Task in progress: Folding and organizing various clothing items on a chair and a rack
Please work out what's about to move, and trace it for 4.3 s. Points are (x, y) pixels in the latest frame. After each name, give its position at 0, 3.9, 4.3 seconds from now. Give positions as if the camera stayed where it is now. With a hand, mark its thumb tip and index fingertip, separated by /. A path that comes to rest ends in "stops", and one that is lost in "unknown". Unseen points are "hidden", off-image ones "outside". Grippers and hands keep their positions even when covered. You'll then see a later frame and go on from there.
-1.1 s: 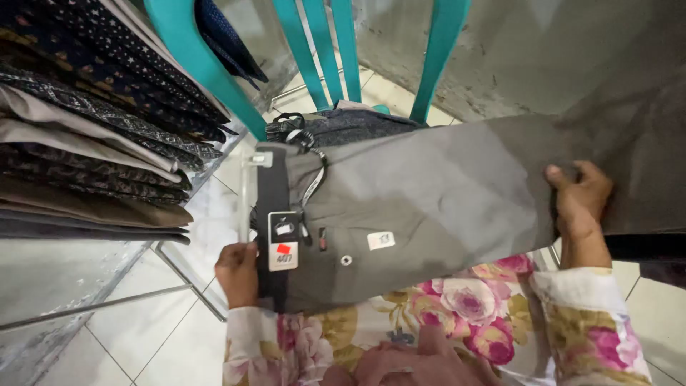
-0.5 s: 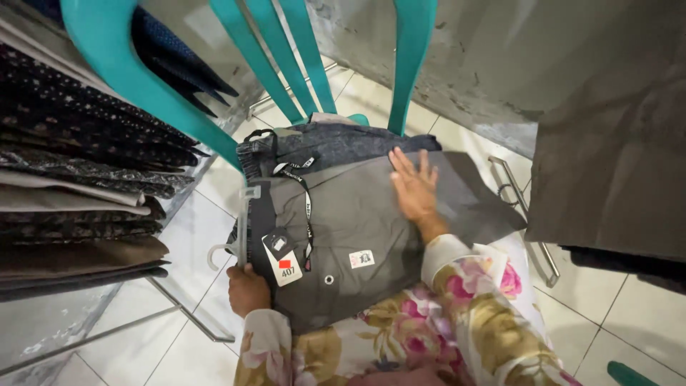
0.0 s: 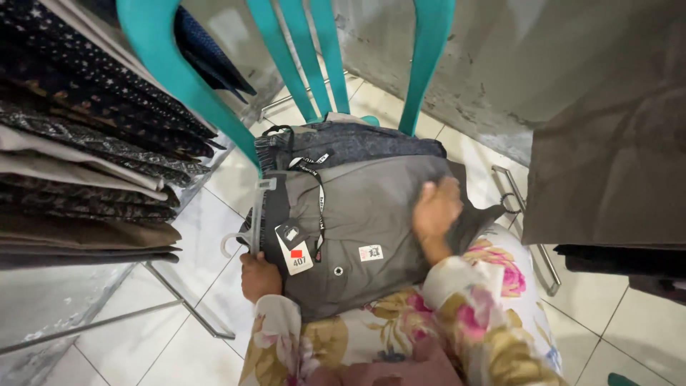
gray drawstring shorts with hanger: (370, 227) (538, 201) (538, 201)

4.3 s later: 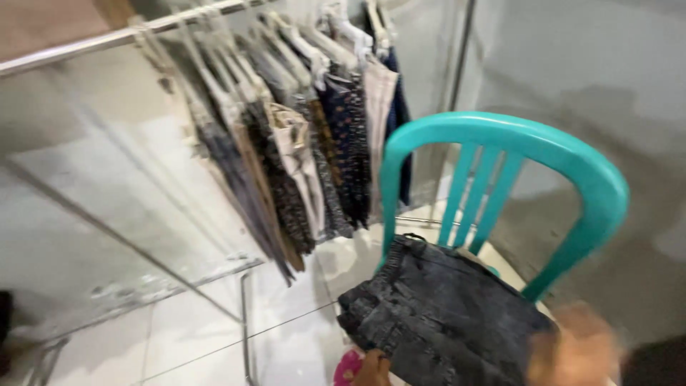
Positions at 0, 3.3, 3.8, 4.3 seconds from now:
beige cargo shorts with hanger: hidden (147, 362) (294, 339) (375, 326)
left hand: (386, 358)/(387, 351) outside/(42, 325) unknown

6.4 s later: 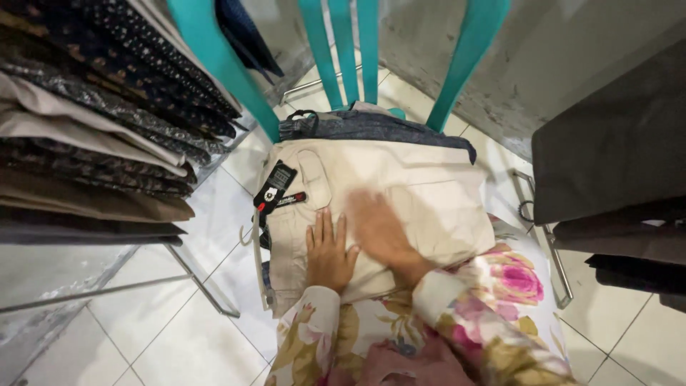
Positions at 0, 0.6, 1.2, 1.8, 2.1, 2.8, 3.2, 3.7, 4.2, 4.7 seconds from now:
beige cargo shorts with hanger: (375, 214) (369, 216) (372, 213) (389, 205) (390, 197) (396, 204) (394, 203) (394, 195) (392, 196) (378, 203)
left hand: (359, 249)/(342, 219) (278, 266)/(259, 256) (252, 275)/(243, 265) (307, 260)/(280, 251) (310, 260)/(280, 249) (313, 266)/(286, 253) (312, 264)/(285, 251) (287, 289)/(276, 274) (311, 270)/(295, 259) (296, 266)/(276, 253)
right hand: (360, 223)/(355, 200) (473, 182)/(475, 193) (492, 168)/(499, 172) (358, 216)/(354, 188) (342, 181)/(353, 148) (353, 160)/(356, 130) (387, 162)/(399, 141) (290, 273)/(290, 270) (279, 179)/(276, 180) (298, 135)/(298, 134)

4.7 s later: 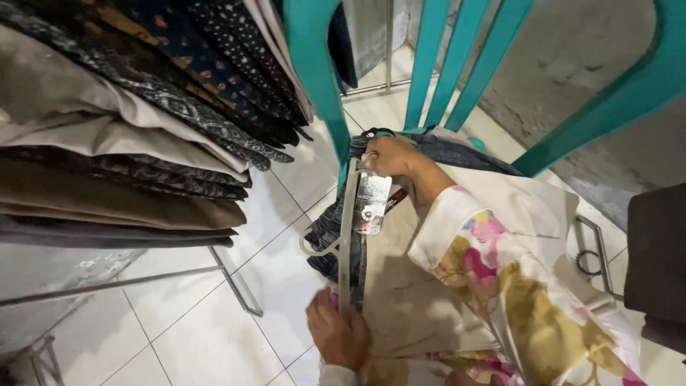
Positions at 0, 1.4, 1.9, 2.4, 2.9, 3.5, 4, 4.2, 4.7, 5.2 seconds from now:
beige cargo shorts with hanger: (450, 252) (463, 257) (460, 256) (485, 289) (555, 326) (474, 268) (466, 265) (464, 266) (465, 264) (456, 266)
left hand: (351, 305)/(333, 286) (371, 159)/(369, 159) (361, 205)/(351, 200) (416, 287)/(416, 273) (333, 364)/(327, 363) (378, 266)/(372, 248) (417, 280)/(400, 247) (419, 282)/(402, 248) (418, 280)/(401, 247) (420, 286)/(408, 259)
right hand: (371, 161)/(370, 160) (373, 153)/(374, 153) (458, 174)/(464, 155) (539, 221)/(540, 208) outside (488, 278)/(496, 257) (422, 212)/(422, 185) (463, 196)/(481, 175) (514, 268)/(546, 247) (528, 286)/(554, 267)

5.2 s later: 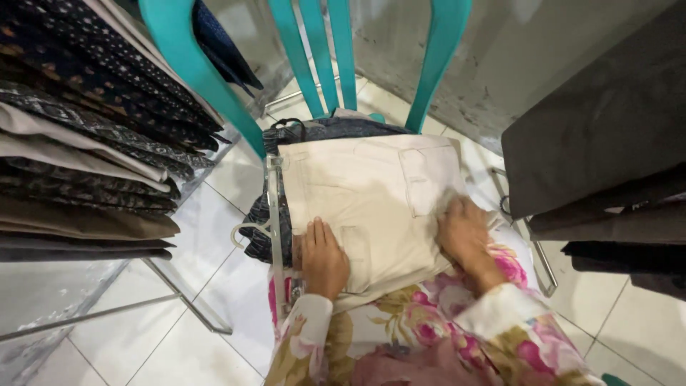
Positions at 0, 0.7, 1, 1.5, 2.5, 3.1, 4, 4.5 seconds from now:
beige cargo shorts with hanger: (373, 217) (375, 215) (374, 214) (379, 218) (379, 222) (355, 223) (380, 226) (381, 227)
left hand: (344, 240)/(328, 219) (367, 228)/(343, 197) (361, 228)/(338, 195) (305, 303)/(291, 280) (293, 321)/(278, 295) (182, 285)/(159, 264) (357, 236)/(334, 206) (350, 240)/(334, 213)
right hand: (436, 218)/(452, 197) (432, 172)/(439, 153) (458, 206)/(475, 208) (478, 198)/(490, 199) (451, 258)/(436, 237) (574, 158)/(557, 138) (363, 188)/(366, 164) (391, 212)/(399, 184)

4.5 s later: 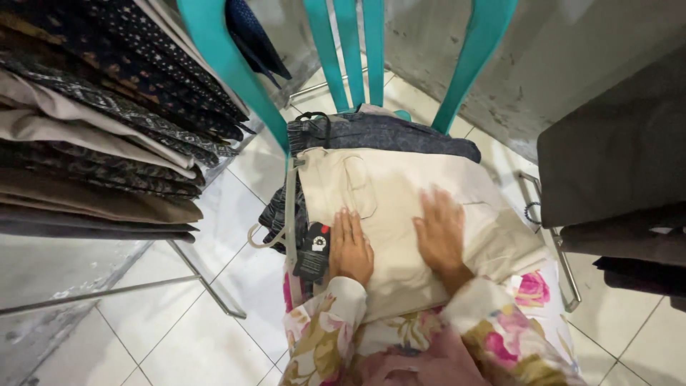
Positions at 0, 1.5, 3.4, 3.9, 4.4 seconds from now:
beige cargo shorts with hanger: (402, 231) (404, 246) outside outside outside
left hand: (369, 241)/(356, 213) (285, 276)/(292, 270) unknown
right hand: (413, 217)/(424, 189) (372, 261)/(377, 230) unknown

